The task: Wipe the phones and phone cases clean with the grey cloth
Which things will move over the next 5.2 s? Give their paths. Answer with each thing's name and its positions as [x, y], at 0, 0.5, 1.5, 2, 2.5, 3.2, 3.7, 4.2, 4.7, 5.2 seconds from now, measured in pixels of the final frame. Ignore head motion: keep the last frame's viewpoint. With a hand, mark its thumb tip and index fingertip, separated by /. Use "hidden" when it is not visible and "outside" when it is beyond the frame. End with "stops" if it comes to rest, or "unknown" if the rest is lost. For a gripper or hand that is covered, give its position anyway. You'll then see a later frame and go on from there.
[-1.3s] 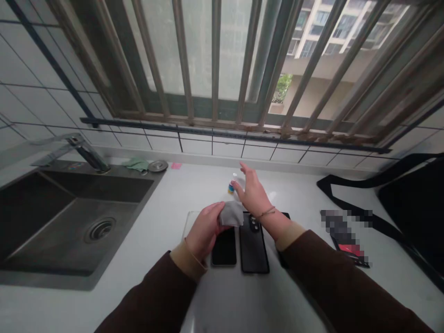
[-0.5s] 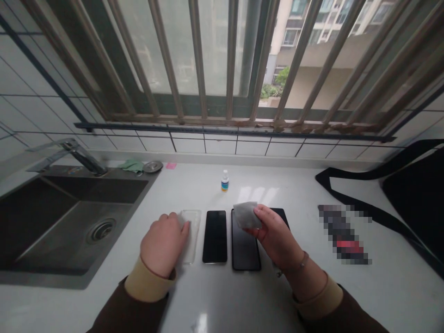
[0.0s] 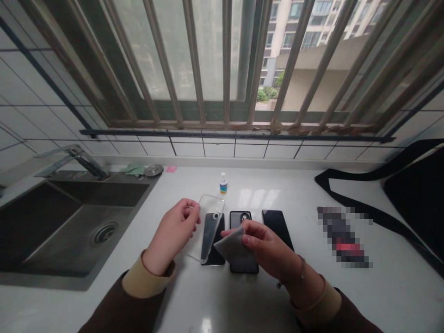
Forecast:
grey cleaning cloth: [231, 247] [233, 234] [237, 211] [220, 250] [241, 208] [217, 248] [256, 202] [220, 247] [236, 214] [218, 247]
clear phone case: [205, 228] [225, 228] [231, 242] [223, 228] [226, 234] [223, 231] [223, 238] [221, 232] [225, 240] [205, 227]
left hand: [201, 206]/[199, 211] [225, 205]/[231, 211] [233, 211]/[244, 209] [218, 202]/[224, 199] [226, 207]/[239, 207] [212, 204]/[224, 203] [219, 205]/[233, 208] [209, 202]/[226, 204] [220, 206]/[234, 209] [192, 198]/[204, 198]
right hand: [242, 239]/[242, 239] [241, 227]/[241, 231] [240, 228]/[230, 225] [224, 259]/[228, 262] [249, 221]/[244, 217] [226, 257]/[218, 256] [260, 210]/[259, 211] [230, 256]/[218, 249] [244, 225]/[236, 215] [225, 251]/[221, 252]

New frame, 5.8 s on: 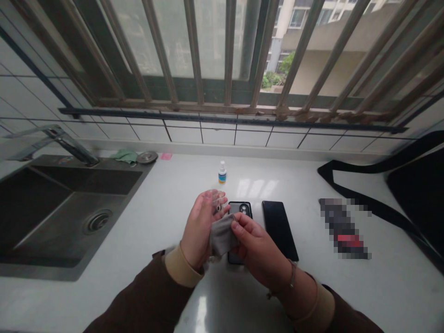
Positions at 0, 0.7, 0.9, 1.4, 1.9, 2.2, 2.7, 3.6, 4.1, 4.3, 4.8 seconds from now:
grey cleaning cloth: [223, 235] [257, 200] [260, 192] [230, 214] [220, 234] [252, 202] [254, 202] [228, 219] [229, 220] [230, 220] [223, 232]
clear phone case: [217, 220] [232, 225] [235, 227] [229, 223] [217, 210] [228, 222] [229, 236] [204, 211] [200, 207] [204, 208] [193, 208]
left hand: [209, 191]/[217, 193] [223, 199]/[234, 193] [224, 198]/[236, 196] [215, 196]/[225, 188] [205, 190]/[215, 187] [217, 193]/[234, 200] [230, 203]/[246, 215] [190, 190]/[203, 191] [179, 202]/[191, 186] [203, 211]/[197, 181] [216, 205]/[182, 182]
right hand: [231, 222]/[227, 226] [270, 198]/[262, 198] [262, 204]/[261, 200] [238, 224]/[227, 218] [224, 236]/[224, 241] [265, 200]/[260, 204] [264, 200]/[259, 207] [236, 219]/[233, 224] [236, 213]/[233, 215] [235, 213]/[229, 213] [229, 223]/[222, 228]

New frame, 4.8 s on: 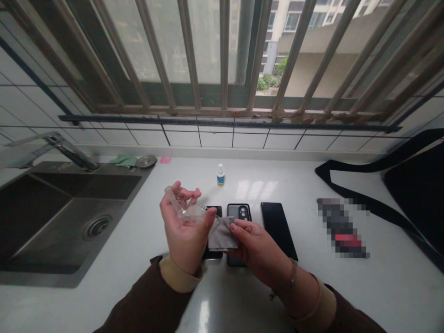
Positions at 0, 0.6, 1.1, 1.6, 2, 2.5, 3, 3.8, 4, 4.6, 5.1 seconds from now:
grey cleaning cloth: [222, 235] [241, 211] [233, 204] [218, 229] [257, 194] [207, 247] [226, 216] [225, 214] [228, 218] [214, 245] [226, 227]
clear phone case: [191, 211] [227, 250] [225, 247] [206, 218] [226, 241] [210, 225] [224, 255] [227, 241] [220, 255] [193, 211] [197, 223]
left hand: [214, 208]/[180, 186] [246, 225]/[250, 233] [231, 206]/[233, 213] [190, 191]/[200, 193] [218, 199]/[241, 207] [195, 196]/[215, 198] [222, 205]/[241, 207] [213, 198]/[233, 200] [227, 205]/[249, 208] [163, 196]/[187, 188] [175, 226]/[195, 188]
right hand: [227, 225]/[221, 230] [250, 214]/[238, 205] [247, 223]/[231, 206] [234, 237]/[218, 226] [258, 208]/[254, 189] [223, 257]/[199, 249] [236, 228]/[219, 212] [237, 228]/[222, 212] [239, 223]/[224, 209] [227, 251]/[209, 241] [230, 220]/[218, 220]

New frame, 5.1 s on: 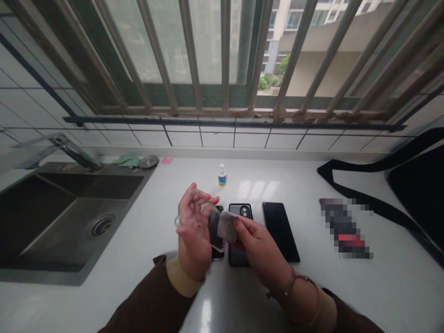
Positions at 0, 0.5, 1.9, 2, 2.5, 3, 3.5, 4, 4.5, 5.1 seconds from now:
grey cleaning cloth: [227, 227] [211, 297] [207, 313] [208, 314] [209, 313] [251, 203] [205, 256] [211, 235] [262, 194] [216, 245]
clear phone case: [199, 223] [169, 197] [178, 222] stops
pink-backed smartphone: [216, 231] [216, 231] [216, 231] [211, 236] [218, 240] [223, 251] [211, 226] [218, 216] [230, 227] [214, 215]
left hand: [177, 225]/[196, 188] [172, 182]/[152, 168] [216, 201]/[211, 208] [213, 196]/[210, 206] [206, 195]/[230, 220] [211, 196]/[243, 213] [193, 194]/[223, 203] [207, 200]/[232, 207] [225, 206]/[245, 209] [208, 198]/[225, 201]
right hand: [231, 220]/[219, 220] [210, 279]/[228, 293] [210, 303]/[222, 315] [209, 304]/[222, 315] [211, 304]/[223, 312] [255, 215]/[245, 201] [217, 273]/[200, 266] [226, 251]/[206, 241] [266, 209]/[259, 189] [234, 252]/[212, 246]

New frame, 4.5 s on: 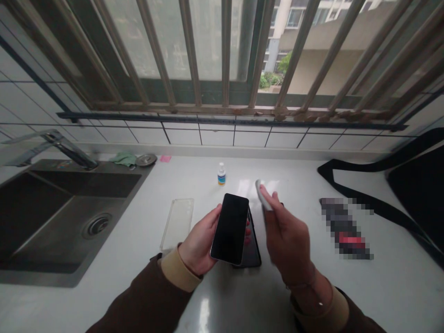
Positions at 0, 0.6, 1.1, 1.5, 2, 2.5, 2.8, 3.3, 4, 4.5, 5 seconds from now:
grey cleaning cloth: [263, 194] [215, 247] [236, 209] [206, 253] [242, 206] [210, 249] [227, 230] [232, 217] [235, 211] [250, 206] [228, 220]
pink-backed smartphone: [230, 228] [214, 216] [228, 240] [222, 224] [225, 236] [214, 220] [212, 219] [221, 231] [232, 239] [224, 235] [213, 215]
left hand: [225, 206]/[246, 210] [207, 198]/[225, 201] [223, 207]/[247, 215] [205, 199]/[237, 209] [218, 203]/[243, 215] [209, 201]/[229, 210] [210, 201]/[229, 204] [221, 205]/[238, 208] [230, 208]/[247, 208] [224, 208]/[243, 226] [204, 200]/[221, 196]
right hand: [267, 210]/[260, 189] [234, 254]/[212, 248] [249, 219]/[232, 207] [223, 271]/[203, 274] [254, 216]/[239, 203] [228, 268]/[208, 266] [241, 245]/[226, 239] [241, 233]/[226, 224] [245, 222]/[232, 211] [258, 208]/[245, 202] [237, 234]/[224, 218]

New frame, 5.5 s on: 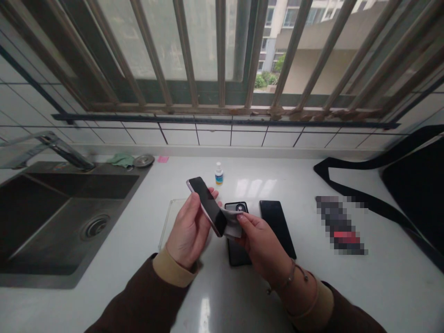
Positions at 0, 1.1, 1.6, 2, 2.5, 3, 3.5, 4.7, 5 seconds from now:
grey cleaning cloth: [233, 224] [250, 203] [234, 210] [224, 226] [209, 254] [224, 233] [242, 214] [225, 227] [235, 202]
pink-backed smartphone: [207, 206] [228, 240] [224, 244] [223, 247] [219, 228] [219, 213] [215, 205] [229, 223] [237, 243]
left hand: [197, 191]/[204, 186] [232, 212]/[235, 207] [236, 215]/[242, 227] [225, 204]/[245, 210] [219, 200]/[230, 211] [212, 196]/[224, 204] [195, 192]/[215, 184] [220, 205]/[238, 205] [232, 218]/[245, 213]
right hand: [236, 213]/[226, 214] [255, 202]/[245, 202] [244, 221]/[230, 209] [234, 240]/[215, 224] [223, 297]/[198, 275] [232, 258]/[223, 233] [247, 211]/[237, 204] [234, 246]/[222, 218] [239, 237]/[235, 201]

